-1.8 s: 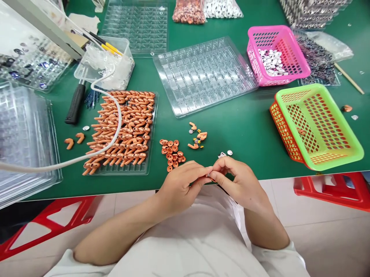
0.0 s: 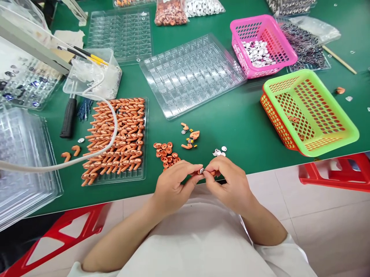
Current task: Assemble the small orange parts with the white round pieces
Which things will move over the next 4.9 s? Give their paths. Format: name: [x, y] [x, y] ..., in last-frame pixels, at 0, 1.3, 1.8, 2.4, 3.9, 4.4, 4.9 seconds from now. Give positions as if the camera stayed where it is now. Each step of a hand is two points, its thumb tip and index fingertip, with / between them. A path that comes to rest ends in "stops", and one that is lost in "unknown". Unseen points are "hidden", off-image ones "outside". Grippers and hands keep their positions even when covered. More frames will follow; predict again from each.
left hand: [202, 175]/[206, 170] [200, 171]/[200, 164] [200, 170]/[199, 163] [201, 174]/[203, 165] [201, 175]/[210, 170] [201, 174]/[210, 169] [201, 173]/[206, 166]

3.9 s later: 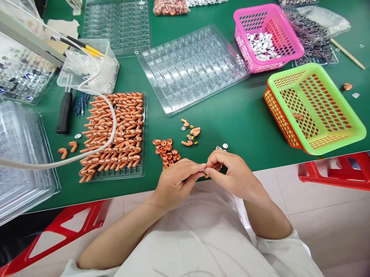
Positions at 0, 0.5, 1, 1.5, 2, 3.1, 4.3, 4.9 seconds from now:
left hand: [201, 173]/[211, 168] [202, 172]/[211, 166] [202, 170]/[206, 163] [202, 171]/[208, 164] [201, 172]/[206, 164] [202, 174]/[205, 168] [200, 170]/[202, 169] [198, 167]/[204, 166]
right hand: [208, 169]/[209, 174] [208, 166]/[209, 171] [209, 166]/[212, 173] [208, 166]/[211, 172] [207, 167]/[209, 172] [206, 170]/[205, 176] [208, 166]/[208, 163] [207, 166]/[207, 164]

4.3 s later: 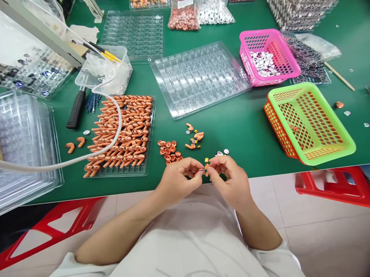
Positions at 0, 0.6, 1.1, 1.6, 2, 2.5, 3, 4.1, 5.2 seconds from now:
orange curved earbud shell with yellow component: [207, 168] [207, 168] [206, 171] [209, 170] [207, 172] [205, 175] hidden [217, 174] [215, 173]
orange round cap with white disc: [201, 171] [201, 169] [200, 171] [202, 170] [203, 172] [202, 177] [209, 179] [207, 177] [205, 173]
left hand: [202, 173]/[203, 172] [200, 170]/[205, 169] [196, 172]/[202, 172] [204, 176]/[208, 169] [200, 175]/[211, 167] [206, 182]/[211, 175] [218, 185]/[217, 177] [206, 181]/[211, 176] [203, 176]/[208, 172]
right hand: [210, 169]/[210, 166] [209, 169]/[208, 167] [208, 172]/[207, 171] [213, 170]/[207, 169] [210, 173]/[205, 173] [210, 177]/[205, 180] [214, 178]/[208, 180] [211, 176]/[213, 179] [209, 175]/[213, 179]

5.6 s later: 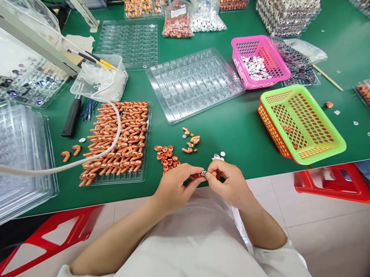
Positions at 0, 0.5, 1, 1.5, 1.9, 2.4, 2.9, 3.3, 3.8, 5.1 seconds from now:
right hand: [208, 176]/[212, 181] [207, 173]/[208, 176] [207, 173]/[208, 178] [207, 174]/[209, 179] [207, 174]/[208, 179] [206, 174]/[208, 179] [206, 173]/[207, 177] [207, 174]/[204, 179] stops

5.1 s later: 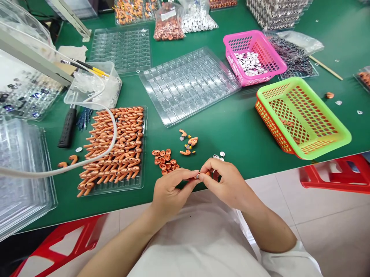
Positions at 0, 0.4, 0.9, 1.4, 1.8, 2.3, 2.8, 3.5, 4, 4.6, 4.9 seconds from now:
orange curved earbud shell with yellow component: [213, 174] [215, 174] [213, 172] [212, 173] [211, 175] [212, 177] [210, 176] [207, 180] [206, 179] [203, 174] [202, 173]
orange round cap with white disc: [197, 176] [198, 177] [199, 177] [197, 177] [198, 177] [198, 179] [198, 178] [196, 186] [193, 181] stops
left hand: [198, 178]/[200, 175] [199, 180]/[202, 177] [200, 180]/[202, 175] [200, 180]/[203, 174] [200, 181]/[203, 172] [200, 184]/[202, 177] [199, 182]/[202, 176] [195, 187]/[203, 184] [197, 186]/[201, 177] [203, 184]/[201, 181] [202, 184]/[204, 182]
right hand: [202, 174]/[202, 178] [203, 176]/[204, 181] [205, 176]/[206, 181] [203, 175]/[204, 181] [203, 177]/[206, 182] [204, 179]/[207, 184] [202, 177]/[205, 183] [199, 184]/[202, 189] [200, 180]/[203, 184] [201, 180]/[199, 171] [200, 178]/[198, 173]

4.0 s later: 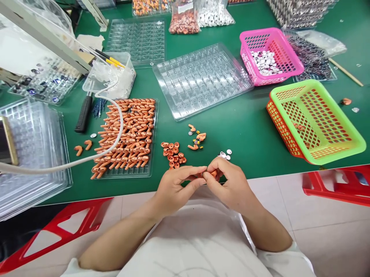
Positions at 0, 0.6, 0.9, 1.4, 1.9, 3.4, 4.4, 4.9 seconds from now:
orange curved earbud shell with yellow component: [213, 174] [211, 169] [209, 167] [209, 169] [211, 165] [211, 167] [210, 171] [216, 164]
orange round cap with white disc: [201, 175] [203, 175] [201, 174] [203, 175] [207, 170] [204, 169] [202, 171] [209, 164]
left hand: [204, 180]/[209, 171] [209, 178]/[207, 176] [209, 179]/[211, 177] [206, 179]/[209, 177] [211, 174]/[214, 169] [209, 170]/[209, 169] [206, 169]/[209, 169] unknown
right hand: [207, 174]/[210, 179] [208, 174]/[207, 166] [207, 172]/[205, 168] [208, 171]/[206, 167] [215, 173]/[208, 169] [220, 169]/[215, 164] [216, 172]/[211, 170] unknown

